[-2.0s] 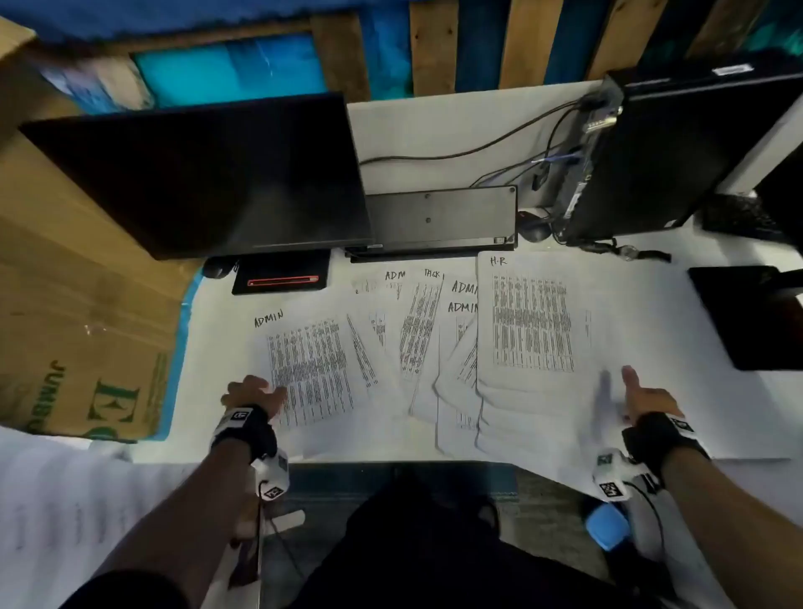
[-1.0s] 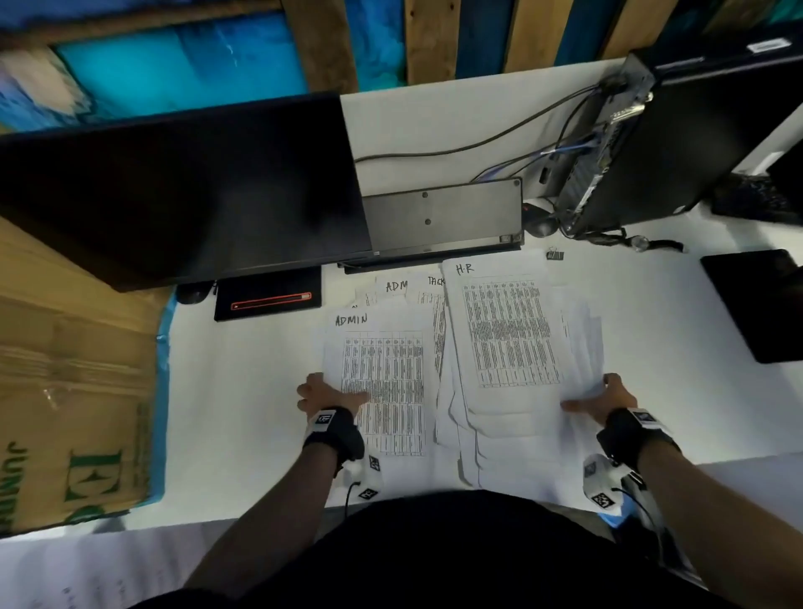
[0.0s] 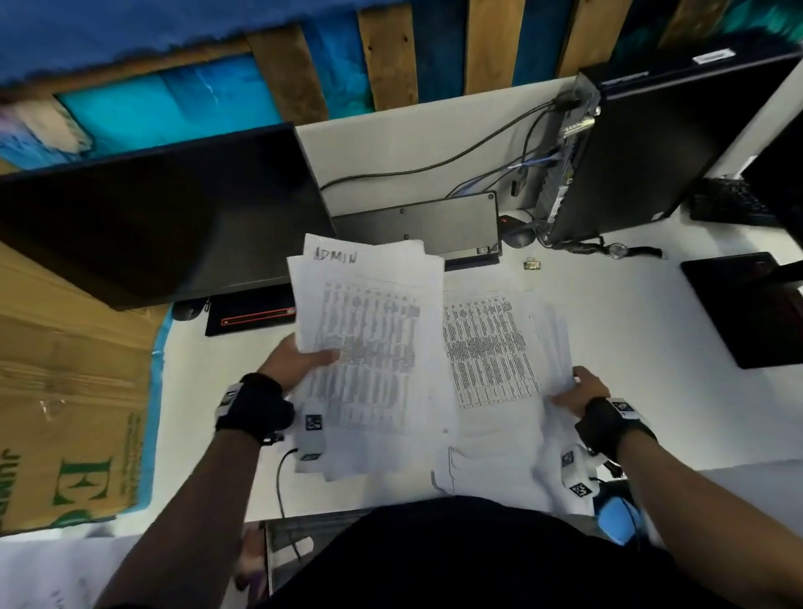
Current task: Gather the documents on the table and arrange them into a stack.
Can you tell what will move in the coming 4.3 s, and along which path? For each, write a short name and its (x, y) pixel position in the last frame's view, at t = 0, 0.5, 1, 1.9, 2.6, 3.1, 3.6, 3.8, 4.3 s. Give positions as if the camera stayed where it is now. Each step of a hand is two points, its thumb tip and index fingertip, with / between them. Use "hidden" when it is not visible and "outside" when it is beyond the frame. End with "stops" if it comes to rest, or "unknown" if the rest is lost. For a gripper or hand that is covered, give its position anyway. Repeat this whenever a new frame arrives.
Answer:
stack of printed paper documents: (427, 377) (479, 384) (485, 367) (465, 387) (489, 384) (454, 387) (452, 372) (445, 351) (431, 278)
left hand: (341, 355)/(339, 336) (466, 371)/(434, 347) (462, 369)/(441, 345) (412, 366)/(382, 358) (313, 346)/(317, 348) (411, 390)/(388, 372) (413, 373)/(382, 359) (399, 354)/(396, 332) (374, 301)/(368, 276)
right hand: (550, 401)/(566, 383) (536, 361)/(560, 369) (522, 350)/(562, 353) (497, 383)/(512, 381) (530, 380)/(542, 373) (502, 351)/(516, 360) (489, 384)/(491, 376) (496, 373)/(498, 363) (480, 308)/(487, 281)

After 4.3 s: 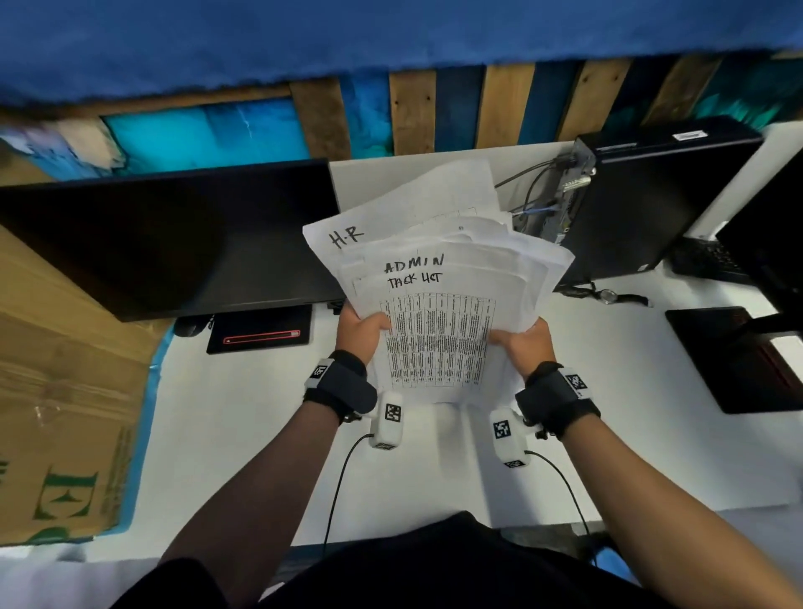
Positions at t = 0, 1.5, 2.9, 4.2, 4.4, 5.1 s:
stack of printed paper documents: (439, 308) (437, 322) (446, 305) (439, 313) (437, 314) (423, 317)
left hand: (386, 325)/(382, 301) (336, 275)/(355, 274) (419, 294)/(391, 261) (402, 311)/(401, 297) (405, 310)/(400, 295) (386, 309)/(384, 294)
right hand: (487, 338)/(494, 313) (485, 340)/(484, 325) (481, 296)/(491, 280) (505, 249)/(518, 256) (489, 239)/(509, 253) (466, 299)/(479, 273)

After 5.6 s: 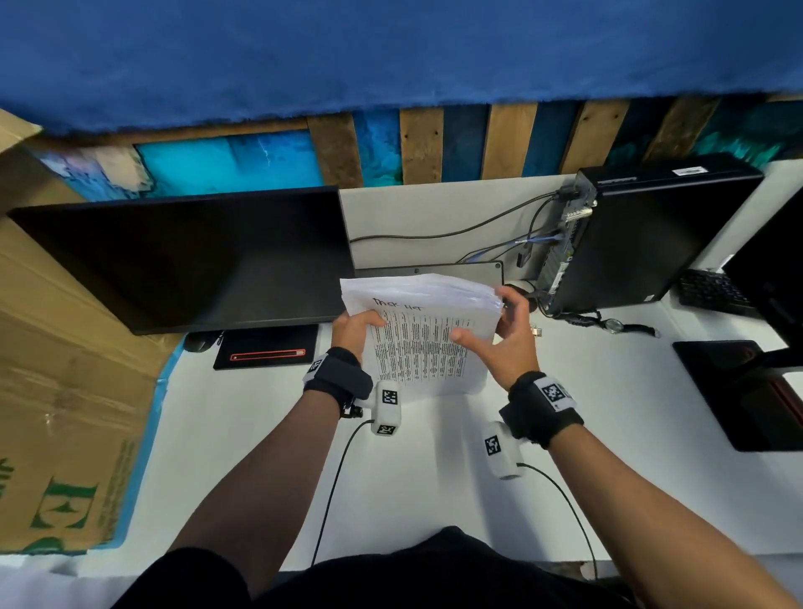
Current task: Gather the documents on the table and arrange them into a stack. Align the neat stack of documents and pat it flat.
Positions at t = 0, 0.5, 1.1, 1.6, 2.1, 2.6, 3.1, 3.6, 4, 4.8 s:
stack of printed paper documents: (420, 335) (426, 330) (421, 335) (428, 334) (433, 347) (420, 352) (431, 345) (433, 358) (425, 360) (426, 363)
left hand: (385, 326)/(384, 311) (385, 308)/(380, 287) (365, 271)/(365, 288) (366, 265)/(366, 293) (432, 303)/(428, 285) (367, 313)/(367, 315) (365, 338)/(365, 339) (364, 367)/(362, 356) stops
right hand: (454, 333)/(490, 297) (473, 323)/(475, 298) (468, 320)/(467, 296) (473, 325)/(469, 300) (471, 317)/(456, 291) (492, 346)/(505, 341) (518, 329)/(523, 324) (509, 344)/(514, 323) (500, 312)/(515, 319) (505, 322)/(523, 323)

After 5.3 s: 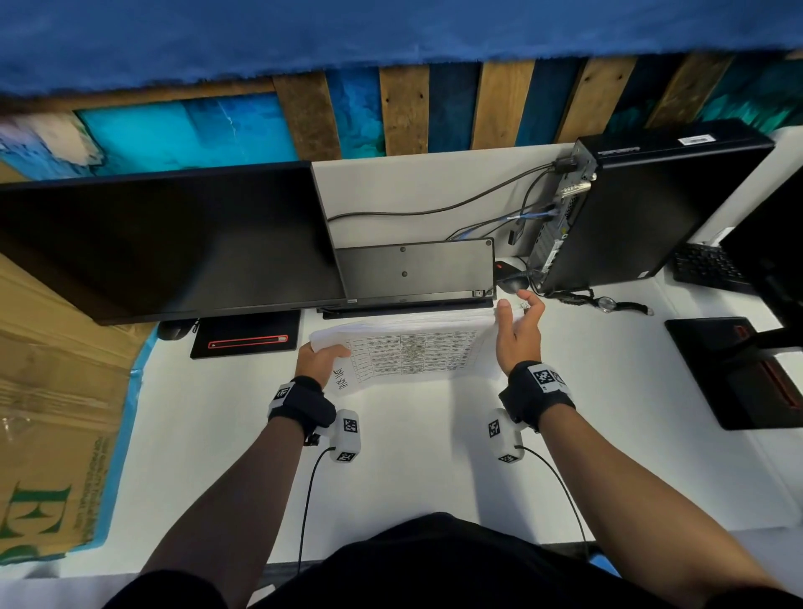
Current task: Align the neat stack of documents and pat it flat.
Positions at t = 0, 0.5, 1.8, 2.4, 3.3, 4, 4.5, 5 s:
stack of printed paper documents: (410, 349) (410, 350) (409, 348) (404, 349) (431, 262) (422, 273) (431, 345) (430, 345)
left hand: (347, 354)/(346, 342) (348, 354)/(345, 343) (348, 350)/(345, 342) (349, 350)/(340, 344) (351, 275)/(377, 278) (392, 314)/(376, 297) (392, 384)/(390, 365) (390, 363)/(384, 346)
right hand: (506, 302)/(518, 293) (509, 306)/(510, 296) (486, 314)/(480, 313) (482, 336)/(473, 320) (486, 309)/(482, 298) (472, 325)/(472, 311) (460, 372)/(467, 357) (460, 365)/(461, 350)

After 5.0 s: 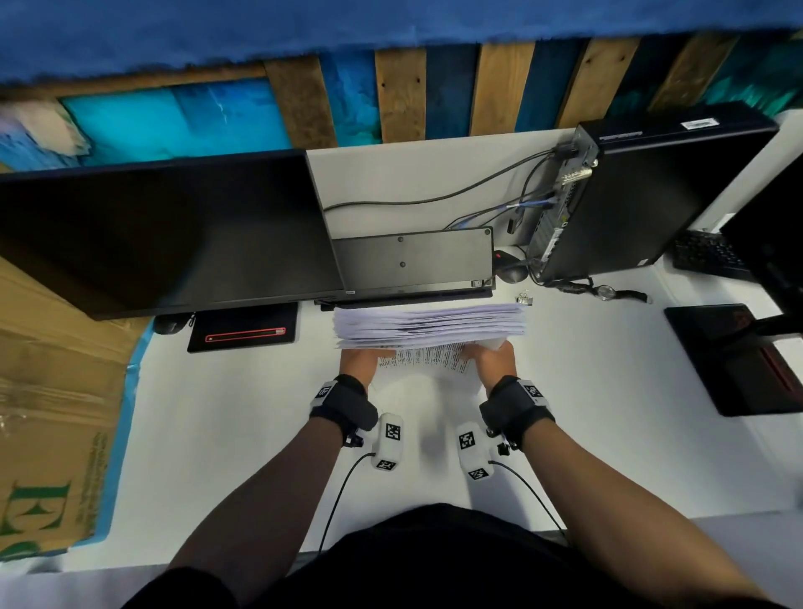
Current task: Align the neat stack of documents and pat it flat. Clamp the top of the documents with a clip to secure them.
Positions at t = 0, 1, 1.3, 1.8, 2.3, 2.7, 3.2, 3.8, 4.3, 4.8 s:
stack of printed paper documents: (429, 337) (434, 336) (429, 313) (428, 323) (425, 321) (425, 316) (422, 312) (421, 308) (405, 290) (403, 276)
left hand: (389, 354)/(383, 338) (397, 346)/(398, 327) (387, 297)/(384, 284) (390, 303)/(379, 283) (363, 254)/(366, 271) (363, 252)/(364, 271) (360, 248)/(359, 265) (369, 278)/(364, 260) (354, 257)/(353, 240) (353, 244)/(351, 227)
right hand: (460, 356)/(461, 341) (473, 297)/(475, 288) (470, 290)/(475, 274) (464, 304)/(473, 289) (470, 300)/(484, 278) (499, 256)/(487, 274) (471, 279)/(478, 263) (473, 268)/(475, 257) (458, 259)/(460, 238) (529, 299)/(532, 285)

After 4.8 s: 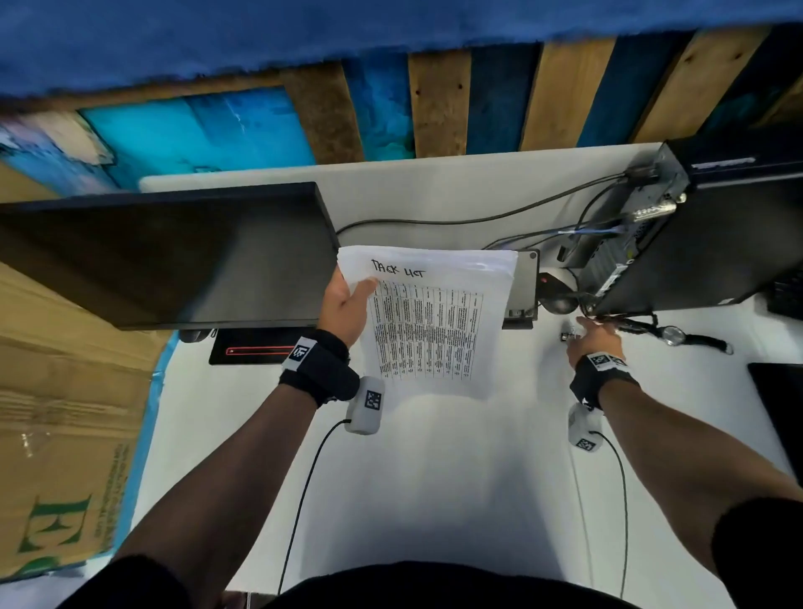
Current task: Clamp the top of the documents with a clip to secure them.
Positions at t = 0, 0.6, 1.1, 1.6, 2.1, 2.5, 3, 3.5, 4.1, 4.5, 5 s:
stack of printed paper documents: (427, 320) (435, 323) (435, 343) (438, 358) (445, 366) (431, 375) (432, 372) (444, 372) (451, 382) (444, 377) (438, 390)
black binder clip: (568, 337) (570, 345) (571, 355) (562, 299) (450, 312) (435, 311) (408, 332) (421, 329) (414, 335) (409, 312) (394, 318)
left hand: (372, 282)/(371, 261) (380, 283)/(379, 264) (378, 300)/(373, 276) (377, 314)/(374, 287) (394, 316)/(395, 296) (386, 347)/(384, 322) (389, 334)/(389, 317) (401, 335)/(400, 322) (409, 339)/(408, 327) (401, 334)/(396, 314) (390, 322)/(390, 296)
right hand: (576, 339)/(581, 321) (561, 360)/(568, 364) (569, 337)/(575, 349) (559, 290)/(575, 269) (437, 321)/(454, 281) (419, 325)/(433, 289) (396, 343)/(405, 309) (411, 336)/(430, 325) (403, 345)/(416, 325) (416, 355)/(413, 295) (428, 320)/(421, 302)

